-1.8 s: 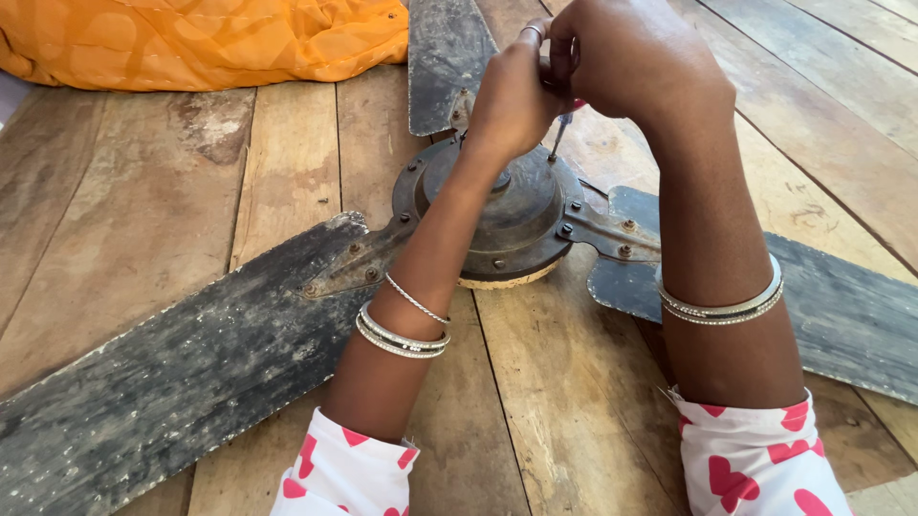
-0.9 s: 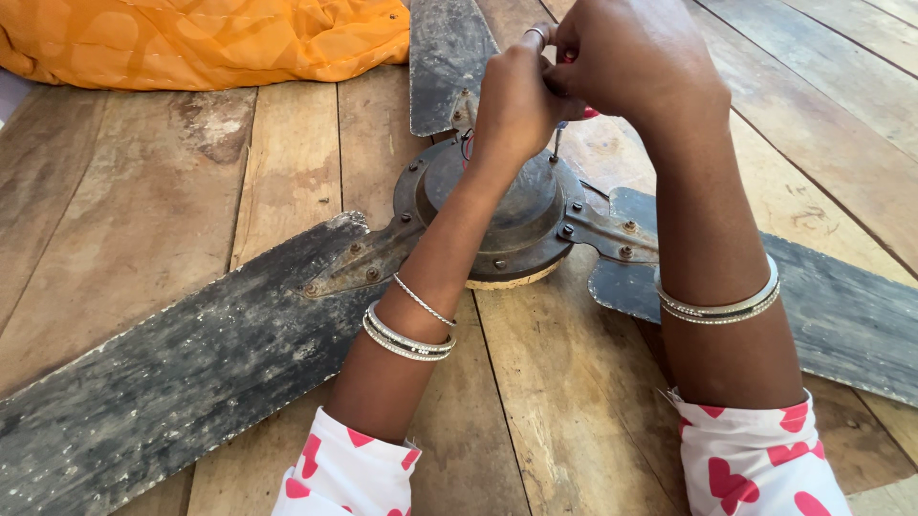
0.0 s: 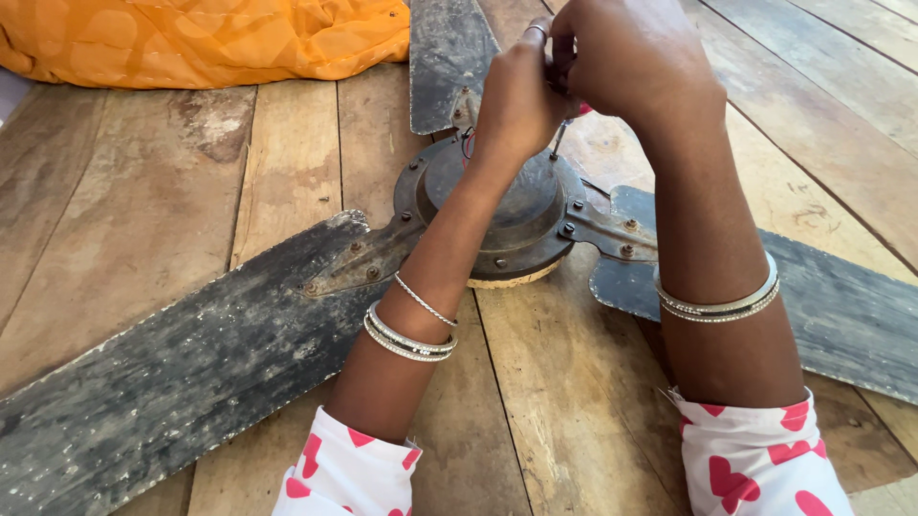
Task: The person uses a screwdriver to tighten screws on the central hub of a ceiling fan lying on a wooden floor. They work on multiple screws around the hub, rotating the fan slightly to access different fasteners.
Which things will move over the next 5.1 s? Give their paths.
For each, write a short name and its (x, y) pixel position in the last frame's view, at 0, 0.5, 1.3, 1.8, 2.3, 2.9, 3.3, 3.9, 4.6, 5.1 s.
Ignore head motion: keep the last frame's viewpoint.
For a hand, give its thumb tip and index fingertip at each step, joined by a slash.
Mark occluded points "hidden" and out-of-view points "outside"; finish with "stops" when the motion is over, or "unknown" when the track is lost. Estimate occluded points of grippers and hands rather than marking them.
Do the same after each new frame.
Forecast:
screwdriver with clear handle and red cap: (565, 112) (564, 109) (557, 84) (558, 87) (560, 86) (464, 22) (414, 121) (415, 128) (421, 117) (421, 106)
left hand: (587, 95)/(565, 33) (584, 90)/(556, 14) (577, 83)/(550, 13) (560, 74)/(536, 1) (558, 72)/(549, 7) (461, 40)/outside (418, 72)/(418, 42) (414, 96)/(416, 60) (418, 77)/(422, 41) (426, 85)/(427, 30)
right hand: (586, 87)/(571, 65) (580, 85)/(576, 68) (572, 66)/(568, 55) (573, 67)/(563, 53) (573, 59)/(558, 41) (475, 28)/outside (442, 64)/(430, 49) (452, 85)/(436, 62) (429, 58)/(425, 43) (429, 65)/(419, 37)

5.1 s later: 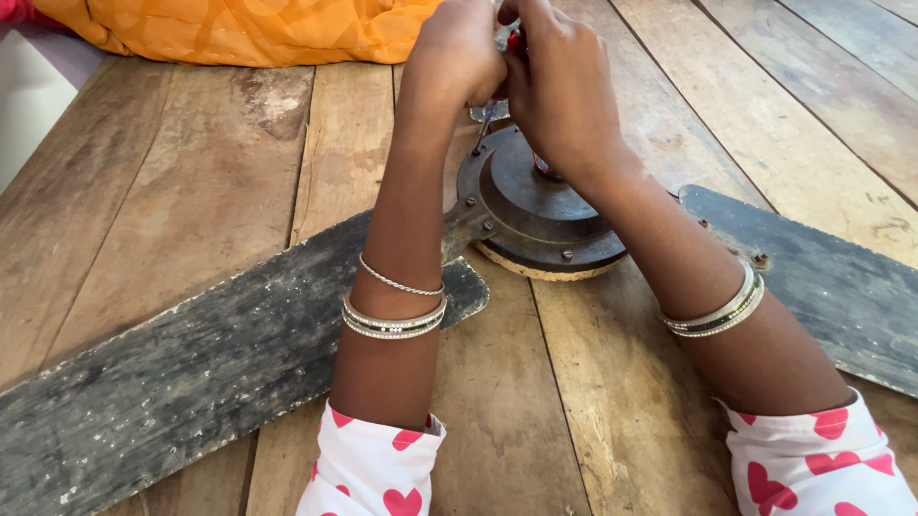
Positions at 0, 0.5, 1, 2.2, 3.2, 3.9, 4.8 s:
left hand: (499, 75)/(504, 20) (499, 79)/(489, 44) (493, 81)/(486, 37) (487, 95)/(505, 45) (497, 111)/(510, 50) (494, 107)/(511, 66) (491, 107)/(509, 55)
right hand: (515, 53)/(510, 25) (500, 51)/(495, 21) (494, 45)/(499, 20) (494, 52)/(527, 45) (501, 53)/(499, 38) (508, 49)/(503, 26) (499, 49)/(515, 40)

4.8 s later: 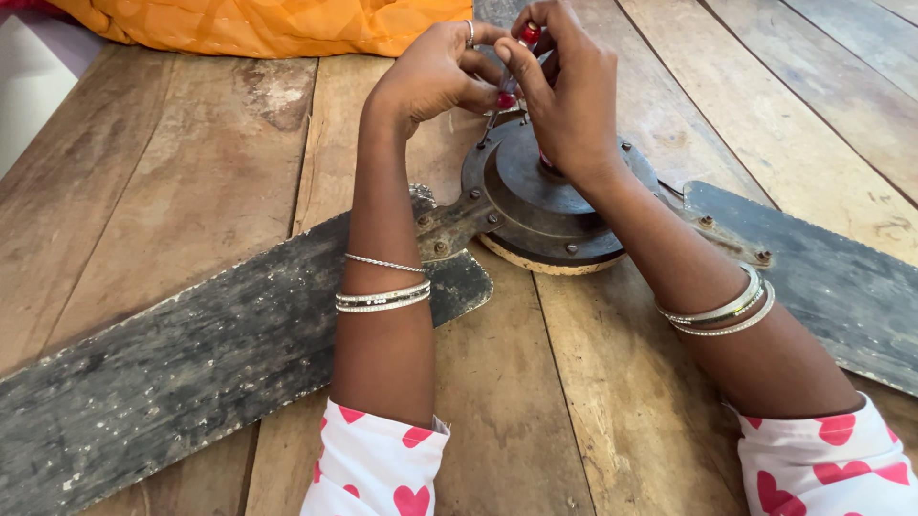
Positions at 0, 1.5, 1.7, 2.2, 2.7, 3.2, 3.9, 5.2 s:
screwdriver with clear handle and red cap: (509, 83) (520, 78) (511, 106) (499, 105) stops
left hand: (495, 101)/(513, 48) (522, 86)/(536, 34) (513, 103)/(523, 66) (496, 117)/(492, 98) (488, 110)/(485, 89) (481, 102)/(496, 33) (479, 106)/(493, 53) (491, 107)/(505, 52)
right hand: (504, 41)/(521, 32) (534, 18)/(533, 2) (526, 26)/(518, 14) (503, 47)/(499, 32) (489, 48)/(490, 26) (489, 57)/(501, 32) (496, 61)/(491, 29) (498, 54)/(494, 25)

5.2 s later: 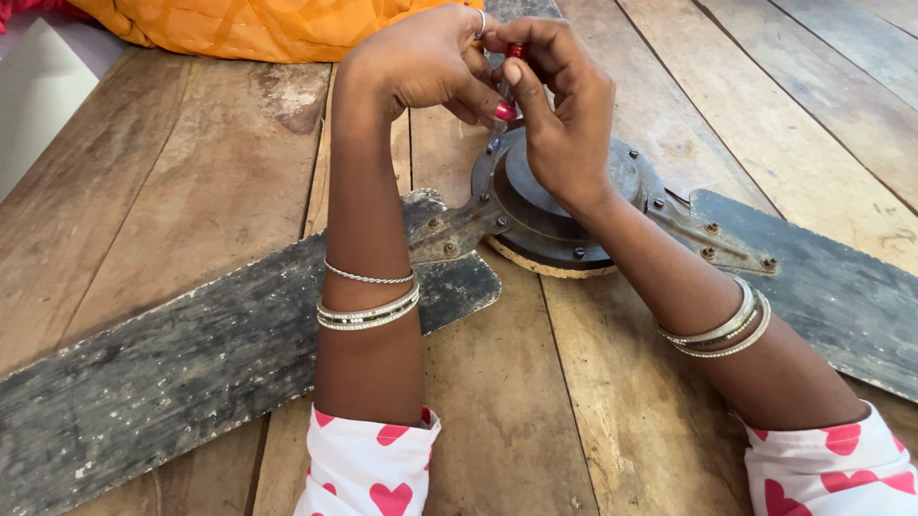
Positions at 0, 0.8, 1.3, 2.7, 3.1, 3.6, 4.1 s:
screwdriver with clear handle and red cap: (502, 112) (499, 122) (504, 108) hidden (485, 123) (492, 132) (499, 138)
left hand: (501, 113)/(516, 58) (496, 123)/(507, 83) (506, 124)/(498, 70) (500, 141)/(484, 90) (483, 126)/(450, 28) (499, 163)/(484, 124) (491, 162)/(491, 133)
right hand: (509, 60)/(506, 32) (485, 75)/(490, 48) (510, 62)/(494, 31) (465, 116)/(494, 104) (475, 96)/(459, 66) (471, 112)/(510, 100) (475, 124)/(478, 72)

